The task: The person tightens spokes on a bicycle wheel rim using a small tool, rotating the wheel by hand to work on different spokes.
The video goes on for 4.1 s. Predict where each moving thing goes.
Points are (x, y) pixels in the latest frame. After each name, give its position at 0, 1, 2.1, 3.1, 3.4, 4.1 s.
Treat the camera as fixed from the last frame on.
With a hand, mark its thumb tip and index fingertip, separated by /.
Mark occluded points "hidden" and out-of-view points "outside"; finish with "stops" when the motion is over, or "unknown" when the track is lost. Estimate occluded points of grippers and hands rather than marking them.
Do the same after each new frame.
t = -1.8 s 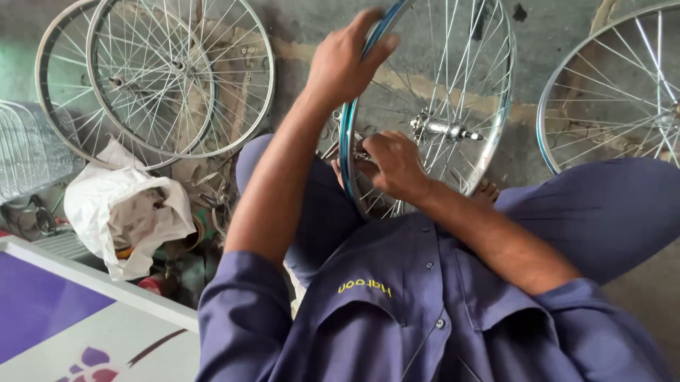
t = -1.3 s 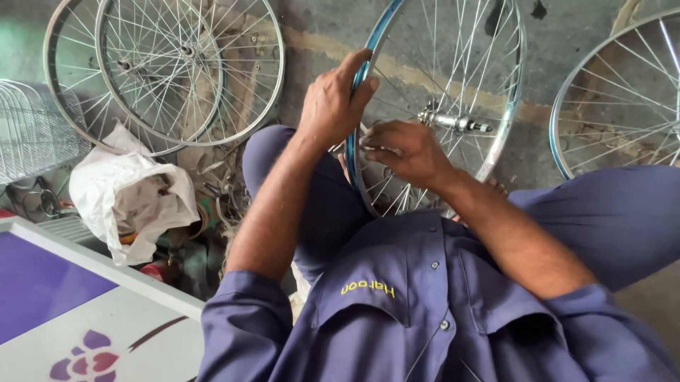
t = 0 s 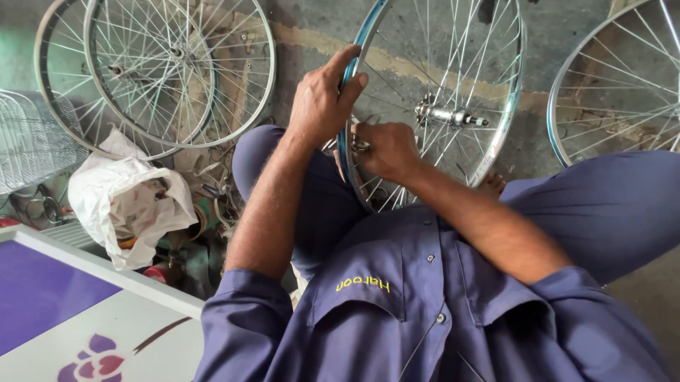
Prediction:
small metal spoke wrench: (360, 144) (359, 142) (364, 152) (355, 157) (356, 152) hidden
right hand: (357, 149)/(354, 134) (356, 159)/(349, 139) (358, 165)/(350, 146) (347, 157)/(349, 136) (361, 168)/(352, 149) (363, 163)/(364, 154)

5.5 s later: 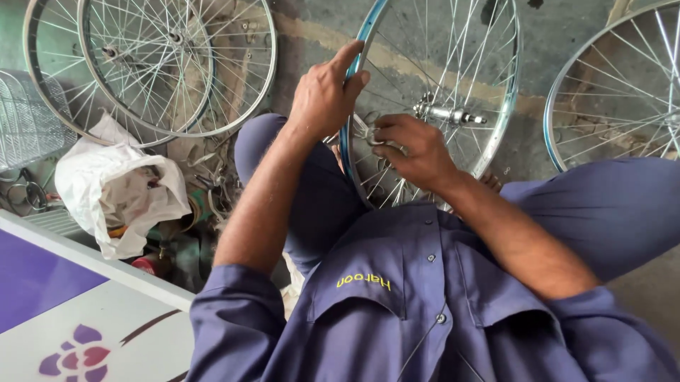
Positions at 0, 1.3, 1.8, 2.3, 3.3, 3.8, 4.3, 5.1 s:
right hand: (377, 151)/(379, 135) (357, 146)/(364, 131) (353, 145)/(359, 125) (358, 145)/(357, 137) (364, 124)/(357, 120) (363, 144)/(367, 132) (363, 151)/(352, 131) (369, 142)/(355, 128)

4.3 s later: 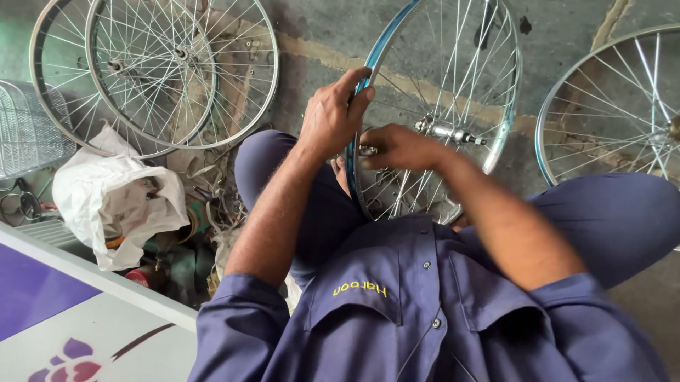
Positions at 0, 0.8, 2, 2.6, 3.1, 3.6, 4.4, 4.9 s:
left hand: (371, 90)/(366, 72) (372, 91)/(367, 71) (401, 55)/(398, 24) (367, 85)/(362, 64) (370, 87)/(365, 62) (372, 88)/(365, 66) stops
right hand: (363, 167)/(352, 148) (369, 159)/(356, 145) (369, 158)/(364, 152) (358, 160)/(357, 143) (358, 156)/(369, 136) (345, 157)/(362, 148) (364, 160)/(371, 148) (353, 159)/(363, 143)

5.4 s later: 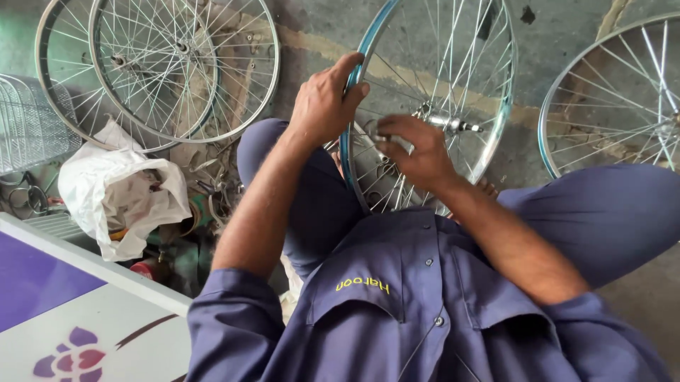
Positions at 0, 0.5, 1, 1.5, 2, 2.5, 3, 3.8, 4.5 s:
small metal spoke wrench: (379, 138) (370, 139) (363, 139) (365, 138) (367, 144) (362, 138) (365, 145) (364, 142) (362, 140)
left hand: (364, 87)/(358, 56) (361, 85)/(355, 61) (363, 85)/(358, 63) (364, 82)/(359, 60) (367, 91)/(364, 70) (364, 86)/(359, 64) (394, 42)/(390, 12) (362, 72)/(356, 52) (365, 76)/(361, 54)
right hand: (381, 145)/(381, 131) (352, 134)/(355, 133) (355, 148)/(357, 132) (362, 155)/(361, 129) (361, 158)/(368, 143) (365, 152)/(357, 133) (364, 151)/(364, 145) (350, 149)/(351, 140) (362, 156)/(354, 138)

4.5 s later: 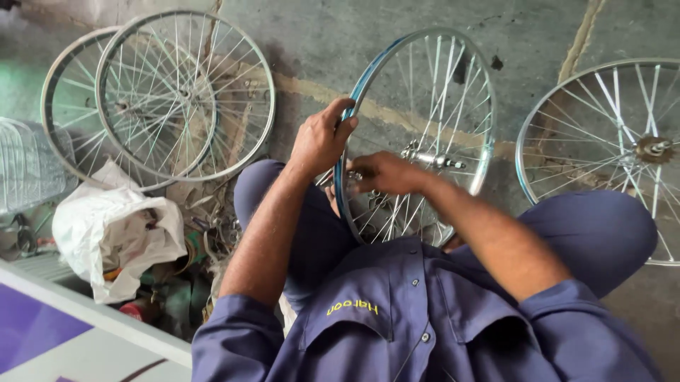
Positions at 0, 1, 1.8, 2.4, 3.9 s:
left hand: (354, 119)/(350, 100) (357, 123)/(351, 105) (378, 89)/(369, 62) (350, 128)/(342, 100) (352, 121)/(346, 103)
right hand: (354, 190)/(346, 173) (355, 195)/(359, 186) (352, 189)/(349, 177) (351, 171)/(346, 164) (335, 181)/(341, 173)

